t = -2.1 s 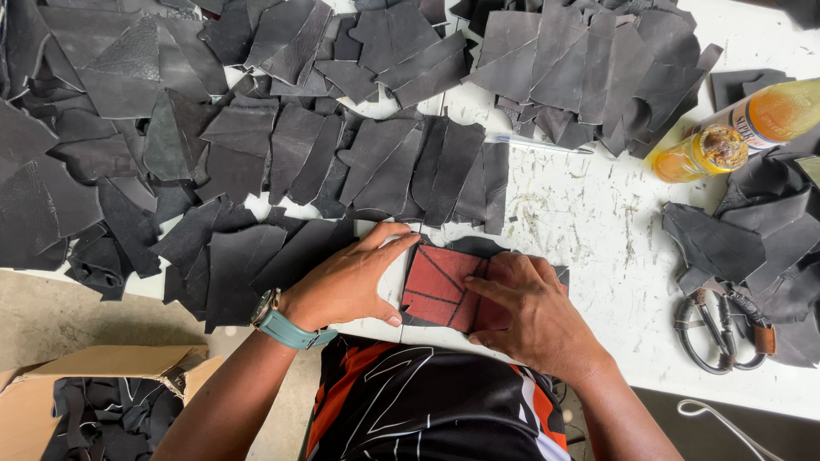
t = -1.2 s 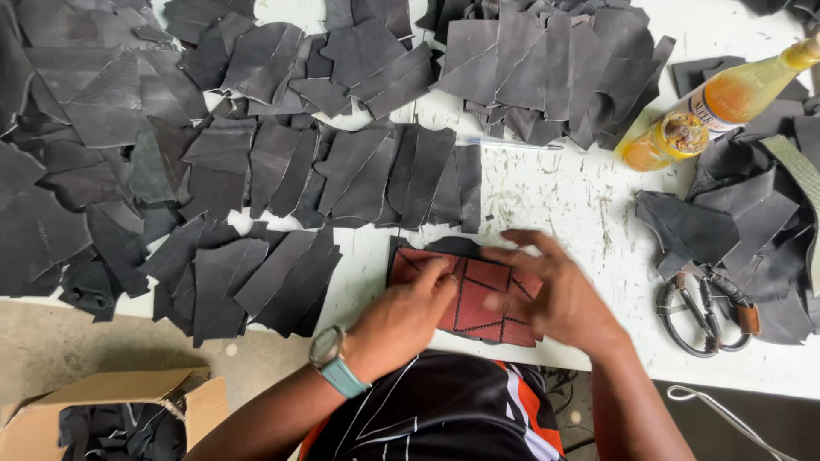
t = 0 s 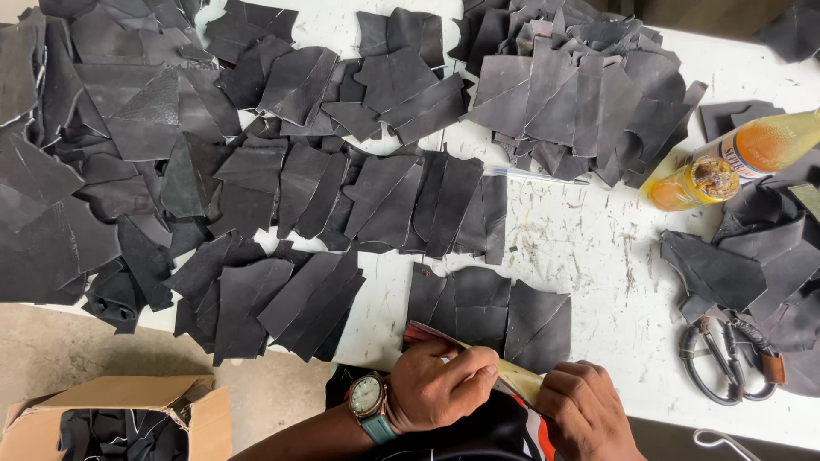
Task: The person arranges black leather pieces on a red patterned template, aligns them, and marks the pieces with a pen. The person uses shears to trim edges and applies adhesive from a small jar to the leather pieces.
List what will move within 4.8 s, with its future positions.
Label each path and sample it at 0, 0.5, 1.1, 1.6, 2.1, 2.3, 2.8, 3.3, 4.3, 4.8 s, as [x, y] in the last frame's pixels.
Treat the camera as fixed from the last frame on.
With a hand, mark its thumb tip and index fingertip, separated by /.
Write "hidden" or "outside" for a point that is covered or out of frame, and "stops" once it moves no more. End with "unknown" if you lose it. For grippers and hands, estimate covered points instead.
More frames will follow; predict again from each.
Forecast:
red patterned template: [493, 365] [500, 330] [489, 326] [491, 322] [502, 320] [500, 320] [502, 317] [495, 320] stops
small black leather piece: [538, 327] [538, 327] [538, 327] [614, 312] [614, 340] [612, 348] [615, 356] [608, 352] [596, 340] [587, 342]
left hand: [488, 369]/[482, 371] [488, 330]/[491, 300] [477, 312]/[493, 281] [501, 383]/[509, 289] [503, 378]/[518, 280] [496, 380]/[515, 283] [508, 373]/[519, 279] [485, 370]/[514, 290] [472, 373]/[504, 304] [482, 358]/[501, 293]
right hand: [531, 394]/[542, 394] [535, 356]/[555, 318] [529, 342]/[541, 299] [582, 310]/[562, 272] [543, 317]/[574, 285] [548, 325]/[570, 298] [585, 343]/[595, 316] [574, 321]/[576, 288] [536, 401]/[579, 343] [512, 377]/[584, 305]

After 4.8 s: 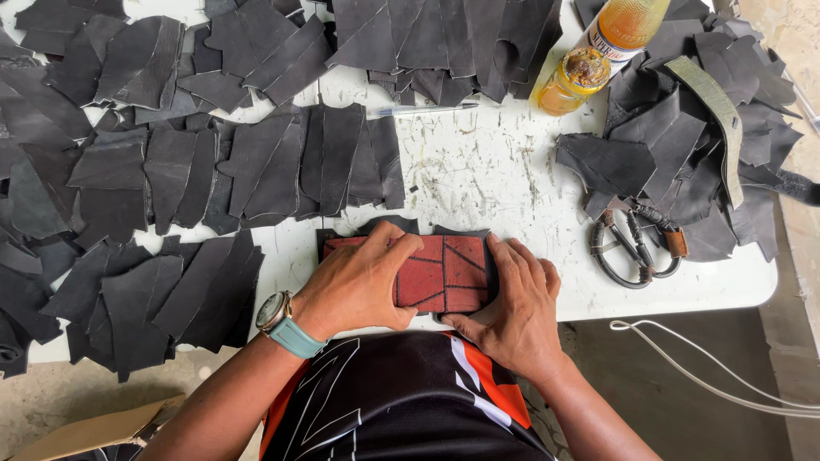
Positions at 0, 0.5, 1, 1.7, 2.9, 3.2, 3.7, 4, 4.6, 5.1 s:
small black leather piece: [487, 273] [452, 232] [457, 232] [439, 231] [435, 230] [431, 232] [467, 231] [467, 231] [462, 226] [474, 232]
left hand: [409, 311]/[415, 242] [413, 319]/[422, 262] [410, 319]/[423, 265] [408, 317]/[419, 266] [409, 314]/[416, 265] [408, 312]/[416, 262] [408, 311]/[419, 258] [410, 315]/[422, 245] [408, 312]/[404, 246] [409, 311]/[404, 231]
right hand: [442, 321]/[497, 235] [461, 339]/[469, 215] [478, 334]/[470, 209] [447, 335]/[443, 211] [462, 328]/[445, 219] [459, 329]/[443, 222] [529, 291]/[526, 239] [479, 269]/[500, 202] [490, 234]/[486, 225] [492, 235]/[487, 226]

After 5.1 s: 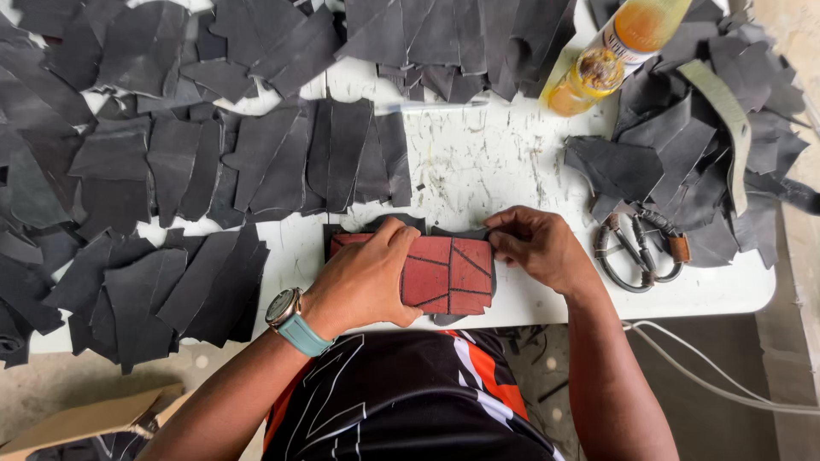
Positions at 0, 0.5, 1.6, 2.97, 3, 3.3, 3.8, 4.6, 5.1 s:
small black leather piece: [477, 237] [493, 284] [469, 242] [483, 283] [483, 283] [483, 283] [483, 283] [459, 265] [455, 254]
left hand: [413, 314]/[409, 235] [411, 316]/[407, 235] [416, 307]/[428, 263] [411, 320]/[435, 263] [411, 320]/[435, 264] [413, 322]/[435, 264] [412, 318]/[428, 239] [417, 322]/[416, 261] [421, 320]/[418, 248]
right hand: [494, 241]/[489, 231] [504, 245]/[497, 239] [474, 308]/[472, 257] [507, 242]/[494, 221] [506, 243]/[494, 220] [504, 244]/[493, 220] [504, 246]/[494, 237] [478, 296]/[494, 273] [473, 289]/[492, 259]

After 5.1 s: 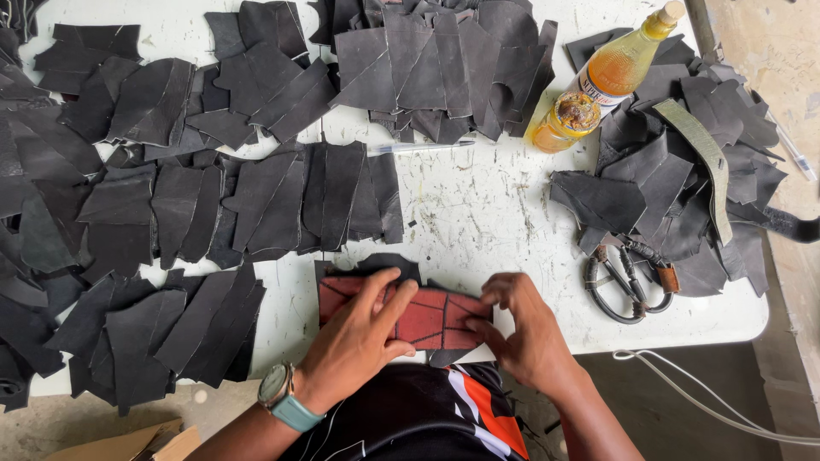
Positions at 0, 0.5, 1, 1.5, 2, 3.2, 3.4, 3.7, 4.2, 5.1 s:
red patterned template: [410, 316] [408, 312] [409, 310] [404, 310] [409, 327] [438, 314] [446, 310] [444, 290] [443, 315] [442, 254]
small black leather piece: [448, 292] [452, 356] [450, 354] [448, 354] [455, 360] [490, 356] [492, 355] [514, 263] [510, 308] [437, 311]
black leather patchwork panel: [374, 265] [368, 272] [369, 268] [372, 260] [379, 281] [413, 263] [421, 254] [415, 255] [402, 300] [356, 298]
left hand: [416, 358]/[412, 285] [401, 332]/[411, 275] [402, 325]/[411, 270] [398, 326]/[417, 286] [370, 319]/[350, 273] [369, 295]/[383, 280] [374, 288]/[389, 269] [363, 276]/[374, 256] [351, 297]/[363, 288] [319, 276]/[327, 276]
right hand: [466, 326]/[483, 297] [463, 322]/[471, 276] [465, 322]/[474, 276] [459, 318]/[473, 269] [464, 321]/[477, 287] [506, 308]/[492, 255] [506, 306]/[494, 239] [505, 293]/[502, 254] [509, 325]/[498, 288] [496, 267]/[509, 254]

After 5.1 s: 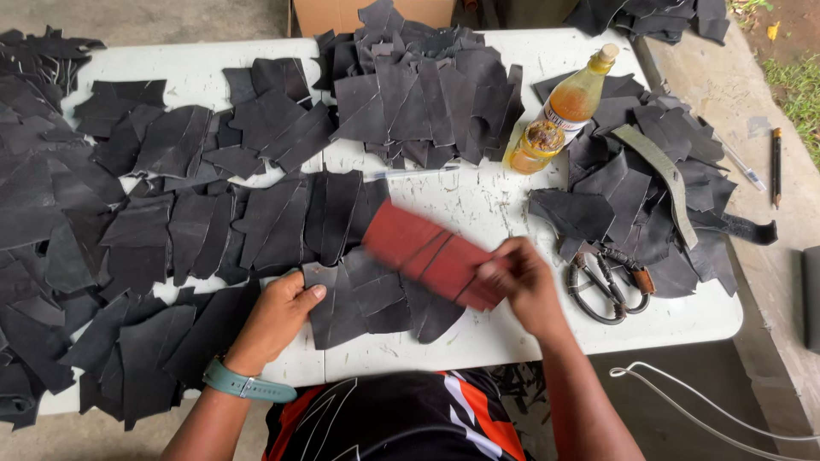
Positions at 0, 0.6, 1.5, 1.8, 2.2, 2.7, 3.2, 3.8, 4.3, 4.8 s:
red patterned template: [433, 255] [517, 253] stops
small black leather piece: [433, 311] [431, 310] [442, 254] [440, 253] [428, 226] [427, 209] [434, 214] [442, 225] [442, 221] [431, 285]
black leather patchwork panel: [359, 301] [359, 295] [380, 320] stops
large metal shears: [605, 274] [605, 274] [605, 274] [597, 287] [623, 279] [492, 299] [483, 295] [483, 287] [485, 278] [561, 257]
left hand: [325, 286]/[332, 287] [395, 306]/[396, 269] [441, 252]/[437, 233] [438, 252]/[432, 206] [425, 230]/[422, 204] [436, 232]/[432, 172] [441, 235]/[445, 175] [453, 248]/[464, 193] [451, 241]/[460, 187] [447, 290]/[449, 244]
right hand: [483, 266]/[495, 255] [425, 290]/[427, 256] [579, 259]/[588, 242] [599, 310]/[610, 290] [604, 320]/[602, 304] [465, 325]/[473, 309] [456, 312]/[476, 318] [460, 303]/[476, 306] [461, 287]/[478, 309] [558, 304]/[571, 270]

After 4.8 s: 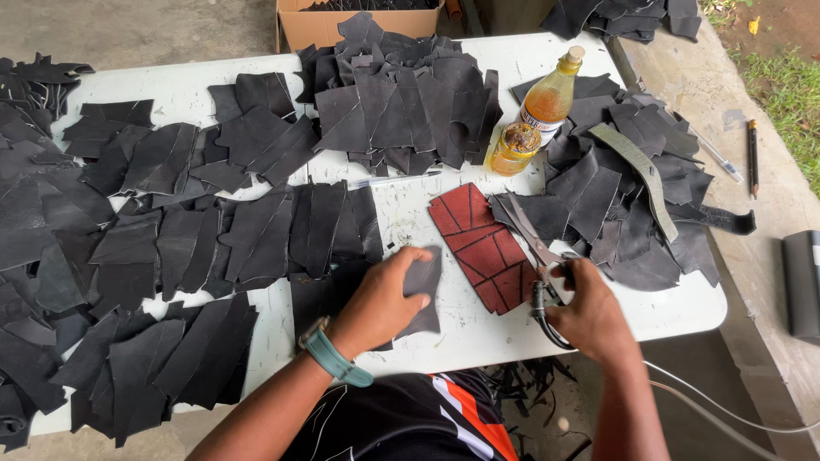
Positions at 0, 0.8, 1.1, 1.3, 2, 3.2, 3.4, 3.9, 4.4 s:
small black leather piece: [416, 292] [413, 300] [413, 300] [413, 300] [413, 300] [420, 263] [424, 266] [417, 255] [395, 223]
large metal shears: [545, 260] [605, 297] stops
small glass adhesive jar: [512, 151] [504, 172] [501, 178] [492, 178] [492, 176] [501, 184] stops
glue-crusted yellow jar lid: [520, 138] [507, 156] [501, 161] [491, 145] [405, 177] hidden hidden hidden [439, 241]
left hand: [432, 296]/[433, 251] [511, 184]/[512, 148] [501, 186]/[485, 157] [508, 164]/[474, 147] [408, 202]/[397, 165] [424, 264]/[427, 223] [430, 269]/[436, 231] [423, 258]/[424, 215] [396, 227]/[387, 181]
right hand: [545, 306]/[557, 273] [489, 192]/[515, 146] [483, 190]/[502, 155] [475, 193]/[510, 163] [490, 209]/[489, 175] [545, 255]/[502, 214] [513, 276]/[466, 230] [482, 292]/[453, 241] [467, 316]/[440, 250]

